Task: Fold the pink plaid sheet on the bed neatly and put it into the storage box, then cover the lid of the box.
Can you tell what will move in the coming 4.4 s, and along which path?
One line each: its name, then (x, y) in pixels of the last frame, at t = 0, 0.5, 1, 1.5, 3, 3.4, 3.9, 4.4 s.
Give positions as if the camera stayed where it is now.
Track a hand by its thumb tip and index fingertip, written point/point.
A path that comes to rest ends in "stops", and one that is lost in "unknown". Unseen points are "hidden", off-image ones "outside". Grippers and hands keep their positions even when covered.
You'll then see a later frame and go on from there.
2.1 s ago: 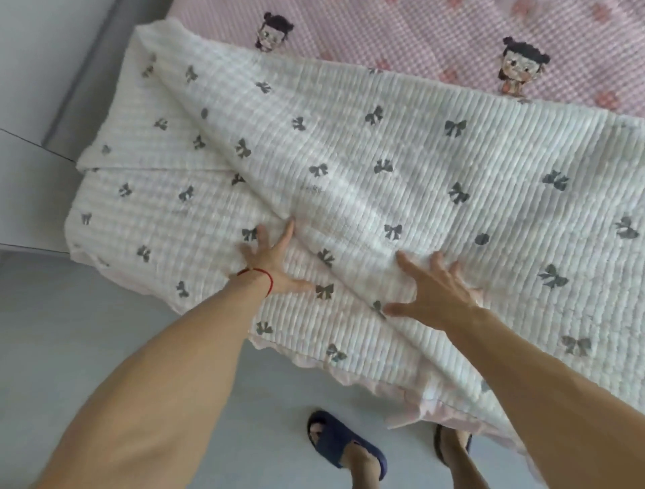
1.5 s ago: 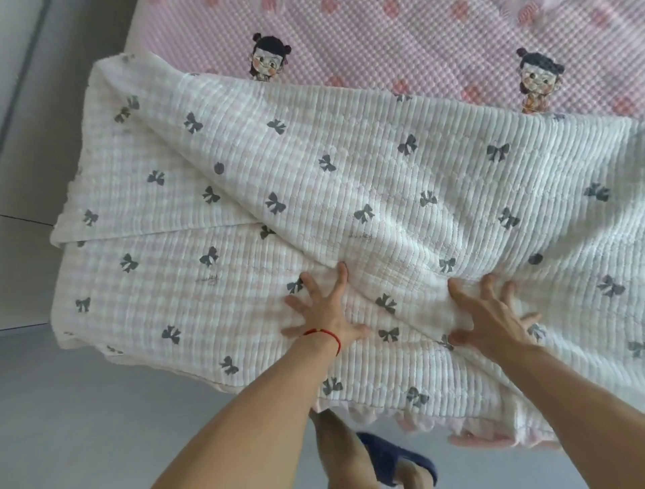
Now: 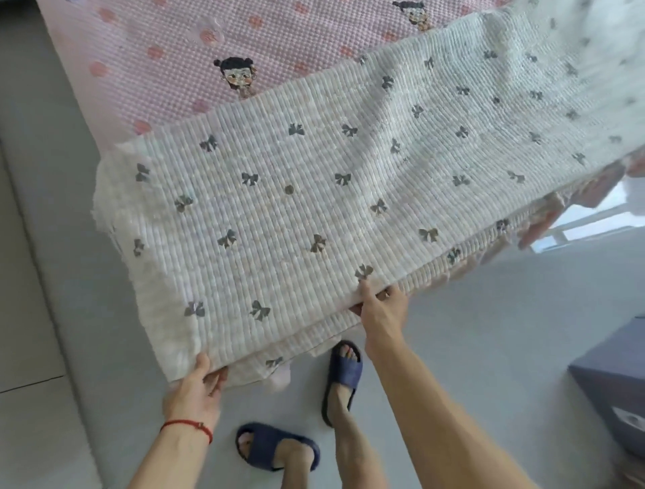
pink plaid sheet with gray bows: (388, 171) (375, 183) (353, 193) (342, 200) (373, 175) (330, 191) (325, 182) (283, 100)
left hand: (207, 351)/(209, 350) (219, 369)/(218, 365) (167, 366)/(184, 359) (202, 407)/(205, 406) (273, 293)/(264, 225) (182, 215)/(190, 190) (124, 186)/(129, 179) (37, 98)/(41, 122)
right hand: (361, 284)/(361, 284) (359, 311)/(361, 305) (348, 312)/(351, 303) (345, 321)/(347, 313) (286, 337)/(285, 357) (230, 379)/(217, 384) (223, 391)/(211, 400) (155, 461)/(162, 465)

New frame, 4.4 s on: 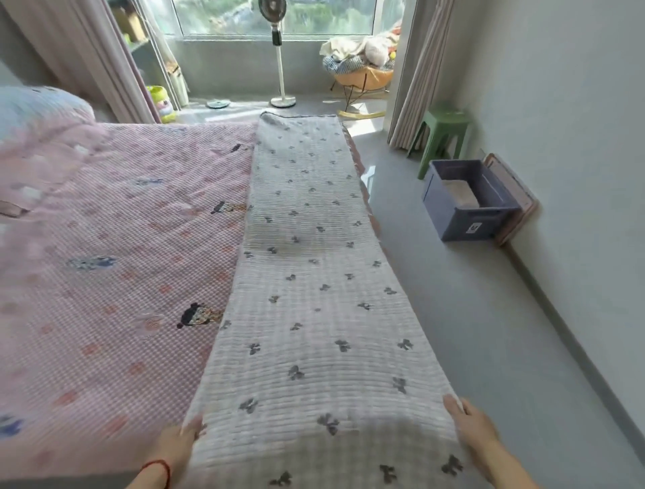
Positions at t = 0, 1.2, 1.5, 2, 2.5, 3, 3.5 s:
pink plaid sheet with gray bows: (310, 267) (318, 316) (310, 309) (309, 275) (314, 291) (314, 301) (314, 304)
left hand: (199, 416)/(201, 436) outside outside (190, 386)/(200, 389) (226, 337)/(223, 328) (222, 343)/(216, 345) (230, 339)/(221, 339)
right hand: (447, 398)/(450, 410) outside outside/(481, 462) (434, 367)/(434, 363) (383, 319)/(393, 317) (383, 321)/(395, 329) (385, 322)/(402, 311)

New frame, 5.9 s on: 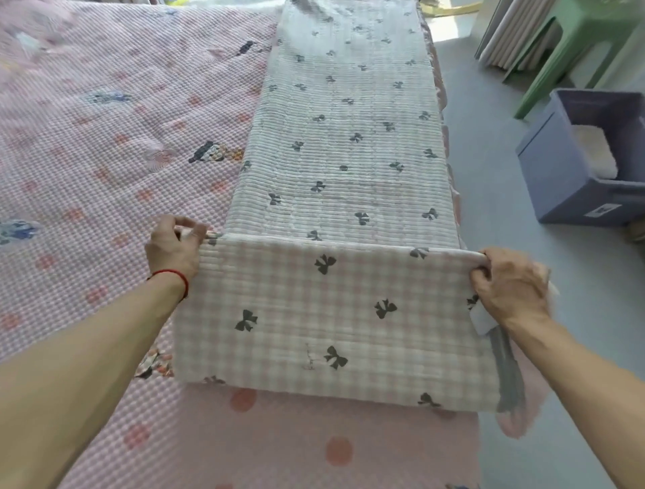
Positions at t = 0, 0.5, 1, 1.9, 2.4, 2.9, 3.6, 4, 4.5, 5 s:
pink plaid sheet with gray bows: (345, 217) (344, 224) (359, 216) (335, 217) (339, 229) (368, 221) (404, 100) (377, 105) (360, 106) (322, 138)
right hand: (483, 265)/(484, 267) (441, 271)/(449, 274) (444, 270)/(445, 273) (370, 269)/(341, 255) (369, 272)/(336, 254) (375, 270)/(345, 250) (399, 128)/(394, 153) (389, 130)/(390, 138) (357, 132)/(334, 110) (279, 149)/(261, 129)

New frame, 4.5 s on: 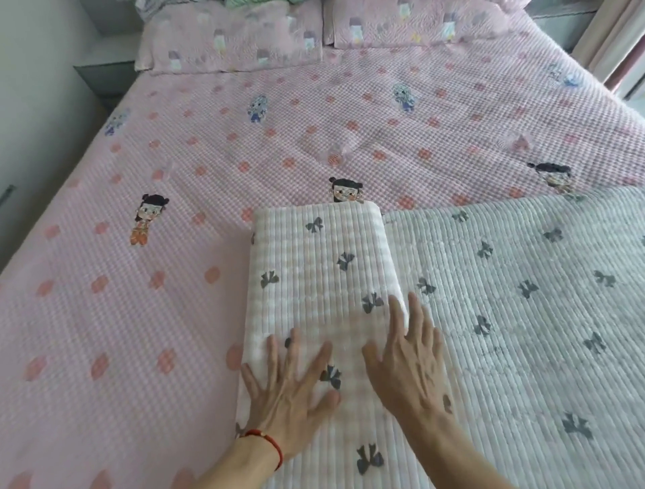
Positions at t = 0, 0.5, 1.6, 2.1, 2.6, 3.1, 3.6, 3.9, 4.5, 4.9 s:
pink plaid sheet with gray bows: (428, 338) (389, 297) (438, 362) (472, 374) outside outside (612, 316) (575, 287) (592, 315) outside
left hand: (337, 385)/(327, 341) (316, 247)/(301, 221) (310, 378)/(285, 345) (347, 423)/(302, 360) outside (570, 352)/(562, 309) (534, 251)/(520, 224) (527, 250)/(514, 222) (520, 324)/(484, 321) outside
right hand: (374, 340)/(400, 295) (355, 248)/(373, 220) (404, 408)/(409, 362) (415, 443)/(426, 387) (643, 416)/(617, 442) outside (556, 281)/(566, 245) (547, 284)/(547, 249) (546, 286)/(547, 245) outside/(631, 326)

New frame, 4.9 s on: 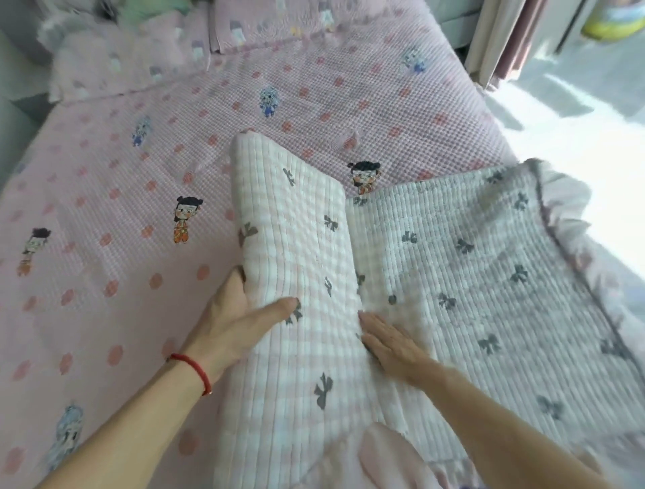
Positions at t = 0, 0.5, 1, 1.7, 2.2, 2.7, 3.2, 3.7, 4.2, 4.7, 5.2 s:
pink plaid sheet with gray bows: (383, 318) (528, 286) (546, 301) (390, 320) (357, 327) (309, 317) (322, 326) (338, 321) (517, 299) (418, 293) (364, 286)
left hand: (300, 300)/(277, 272) (588, 251)/(555, 209) (478, 298)/(422, 279) (317, 304)/(299, 307) (284, 312)/(268, 316) (223, 315)/(242, 324) (248, 323)/(237, 328) (281, 313)/(245, 310) (461, 307)/(425, 281) (386, 254)/(341, 241) (385, 256)/(363, 226)
right hand: (366, 331)/(359, 313) (600, 281)/(544, 303) outside/(637, 312) (414, 328)/(429, 319) (384, 315)/(387, 312) (285, 313)/(284, 298) (333, 326)/(362, 319) (359, 320)/(384, 296) (605, 281)/(602, 295) (465, 342)/(483, 339) (417, 210)/(435, 183)

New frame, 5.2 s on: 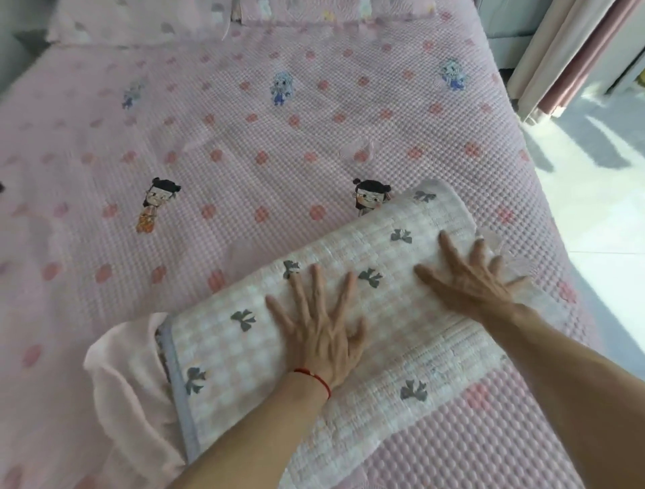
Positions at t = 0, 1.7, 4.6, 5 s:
pink plaid sheet with gray bows: (333, 343) (193, 407) hidden hidden
left hand: (364, 313)/(345, 270) outside/(41, 353) unknown
right hand: (415, 262)/(443, 231) (142, 450)/(155, 410) unknown

